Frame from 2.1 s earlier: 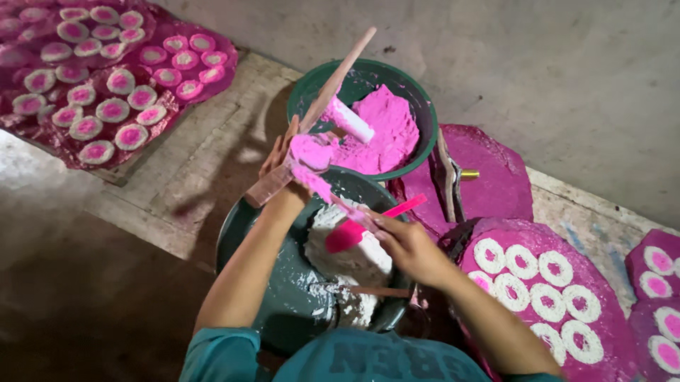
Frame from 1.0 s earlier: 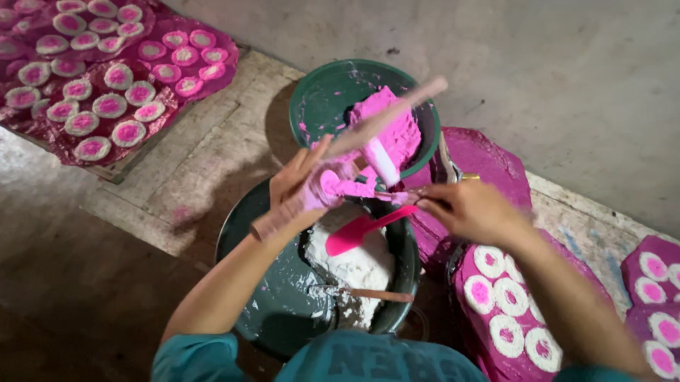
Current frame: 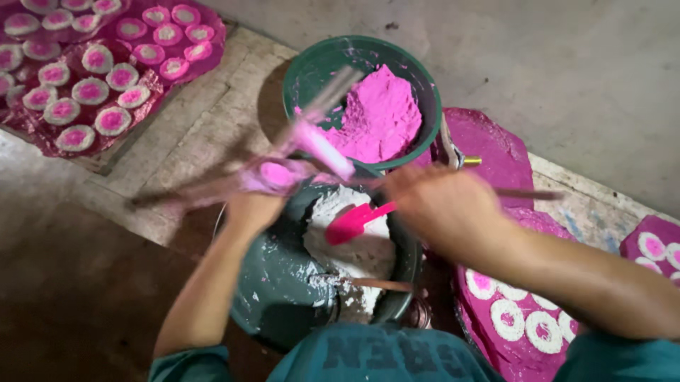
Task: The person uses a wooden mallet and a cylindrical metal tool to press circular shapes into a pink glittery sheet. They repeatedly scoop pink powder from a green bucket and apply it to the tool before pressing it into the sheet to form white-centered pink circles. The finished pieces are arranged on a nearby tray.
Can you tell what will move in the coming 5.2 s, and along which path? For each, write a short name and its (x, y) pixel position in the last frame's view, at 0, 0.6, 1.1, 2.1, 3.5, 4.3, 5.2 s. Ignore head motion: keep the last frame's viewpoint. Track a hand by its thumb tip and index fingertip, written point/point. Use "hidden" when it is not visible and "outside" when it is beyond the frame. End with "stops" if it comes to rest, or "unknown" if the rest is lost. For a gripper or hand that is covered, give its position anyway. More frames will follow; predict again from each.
wooden dough press with brass nozzle and white plunger: (282, 170) (405, 204) (400, 313) (673, 318) (604, 249) (587, 207) outside
long wooden stick coated in pink dough: (446, 189) (371, 118) (371, 118) hidden hidden hidden hidden
round pink sheet with ten white dough rings: (526, 308) (526, 308) (526, 308) (526, 308) (526, 308) (526, 308) (611, 262)
round black tray stacked with pink sheets: (529, 308) (529, 308) (529, 308) (529, 308) (529, 308) (529, 308) (601, 268)
left hand: (298, 176)/(289, 166) (379, 251)/(400, 222) (415, 322)/(424, 287) (623, 245)/(650, 231) (562, 181)/(578, 189) (542, 146)/(559, 150) (503, 273)/(479, 240)
right hand: (418, 200)/(418, 190) (497, 148)/(431, 129) (445, 364)/(440, 343) outside/(645, 356) (640, 279)/(615, 305) (622, 231)/(601, 262) outside/(654, 274)

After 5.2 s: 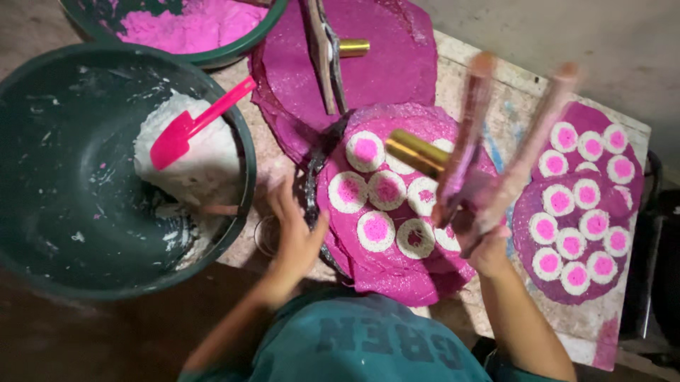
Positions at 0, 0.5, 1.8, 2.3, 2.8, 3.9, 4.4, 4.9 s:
wooden dough press with brass nozzle and white plunger: (478, 180) (524, 198) (390, 190) (404, 216) (427, 224) (444, 200) (436, 188) (481, 211)
left hand: (324, 209)/(292, 175) (318, 150)/(326, 113) (314, 113)/(337, 132) (341, 146)/(357, 164) (362, 151)/(377, 168) (390, 123)/(399, 141) (386, 119)/(396, 137) (435, 141)/(440, 157)
right hand: (507, 233)/(449, 200) (554, 249)/(491, 212) (421, 206)/(412, 222) (438, 235)/(436, 254) (465, 246)/(447, 272) (475, 222)/(470, 229) (461, 212)/(458, 221) (507, 238)/(510, 250)

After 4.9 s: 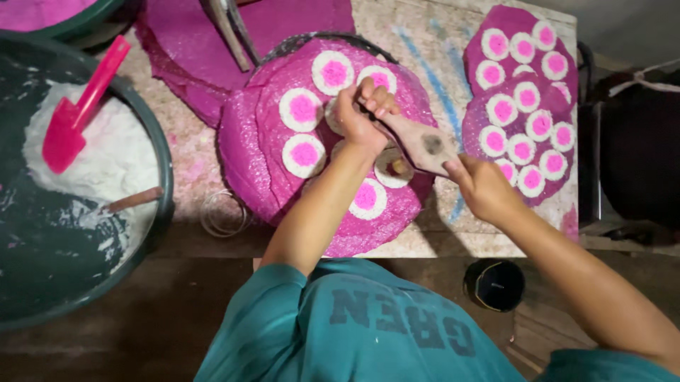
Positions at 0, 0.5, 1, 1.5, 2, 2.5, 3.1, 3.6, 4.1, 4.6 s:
wooden dough press with brass nozzle and white plunger: (416, 143) (411, 140) (289, 286) outside outside outside outside outside outside outside
long wooden stick coated in pink dough: hidden hidden outside outside outside outside outside (1, 33) outside outside
left hand: (353, 81)/(363, 97) (349, 72)/(362, 89) (375, 315)/(378, 301) outside outside outside outside outside outside outside
right hand: (447, 163)/(455, 175) (440, 158)/(442, 167) (382, 281)/(402, 216) outside outside outside outside (23, 62)/(0, 30) (46, 2)/(54, 12) outside

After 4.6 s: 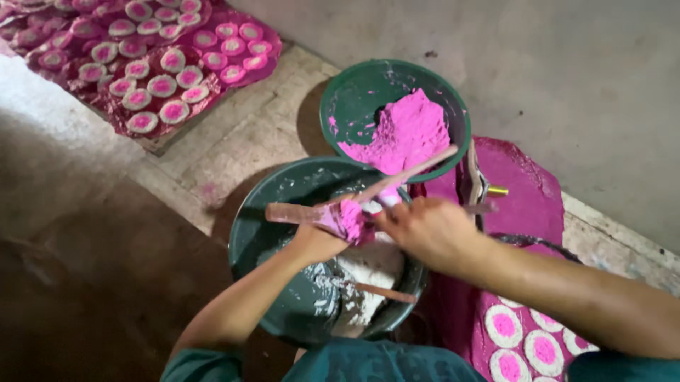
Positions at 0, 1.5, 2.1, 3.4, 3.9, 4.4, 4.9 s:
wooden dough press with brass nozzle and white plunger: (348, 212) (350, 244) (335, 254) (306, 204) (283, 174) (404, 232) (470, 378)
long wooden stick coated in pink dough: (430, 213) (423, 236) (474, 239) (360, 269) (367, 236) (436, 125) (436, 125)
left hand: (365, 231)/(363, 216) (362, 262)/(359, 226) (349, 271)/(353, 248) (317, 205)/(301, 178) (296, 199)/(282, 175) (375, 285)/(406, 263) (445, 344)/(466, 339)
right hand: (405, 228)/(391, 211) (393, 265)/(397, 257) (439, 265)/(419, 255) (373, 283)/(357, 256) (387, 255)/(374, 230) (464, 209)/(446, 153) outside

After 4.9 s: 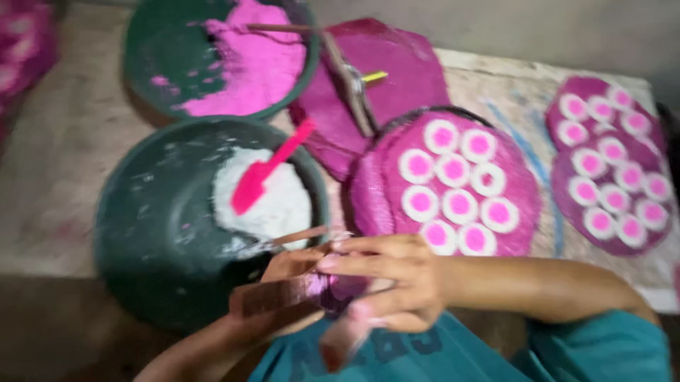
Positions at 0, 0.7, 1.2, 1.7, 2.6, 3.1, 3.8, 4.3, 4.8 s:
wooden dough press with brass nozzle and white plunger: (331, 292) (550, 190) (613, 156) (512, 213) (480, 198) (489, 75) (400, 75) stops
round pink sheet with ten white dough rings: (457, 193) (457, 193) (455, 183) (468, 175) (468, 175) (468, 175) (468, 175) (460, 189) (457, 193)
left hand: (328, 261)/(349, 245) (458, 225)/(425, 196) (394, 206)/(385, 179) (472, 134)/(526, 118) (429, 145)/(446, 144) (404, 164)/(405, 151) (393, 205)/(379, 189) (393, 213)/(389, 190) (394, 215)/(395, 183)
right hand: (379, 313)/(353, 301) (616, 257)/(567, 214) (662, 215)/(614, 180) (605, 205)/(551, 243) (536, 202)/(537, 235) (541, 106)/(516, 112) (474, 95)/(478, 73) (521, 171)/(528, 164) (522, 176)/(524, 168)

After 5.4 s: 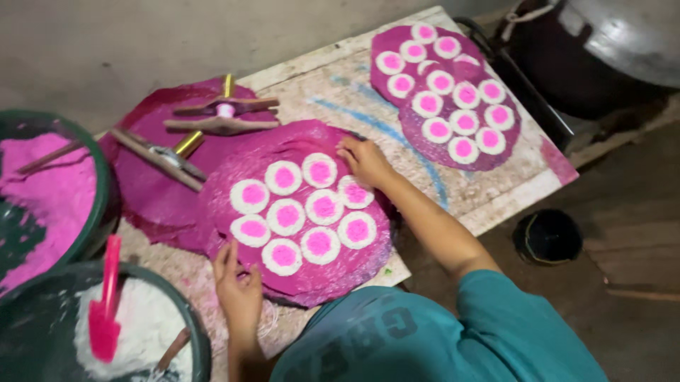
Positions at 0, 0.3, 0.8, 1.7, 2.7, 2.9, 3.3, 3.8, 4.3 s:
wooden dough press with brass nozzle and white plunger: (224, 115) (224, 115) (224, 115) (224, 115) (246, 89) (259, 57) (322, 68) (340, 174) (321, 185)
round pink sheet with ten white dough rings: (303, 210) (350, 182) (515, 128) (507, 123) stops
thin white ring mold: (232, 305) (232, 305) (232, 305) (232, 305) (232, 305) (274, 269) (302, 205) (307, 209) (307, 209)
left hand: (255, 267)/(235, 238) (300, 209)/(288, 167) (465, 115)/(473, 86) (303, 253)/(282, 248) (262, 288)/(260, 294) (265, 284)/(261, 288) (293, 215)/(289, 220) (214, 198)/(237, 177) (224, 211)/(235, 203)
right hand: (338, 152)/(339, 147) (404, 130)/(404, 130) (596, 94)/(594, 96) (426, 98)/(422, 92) (274, 103)/(267, 69) (278, 78)/(279, 61) (350, 115)/(331, 105) (351, 148)/(371, 179) (329, 170)/(367, 183)

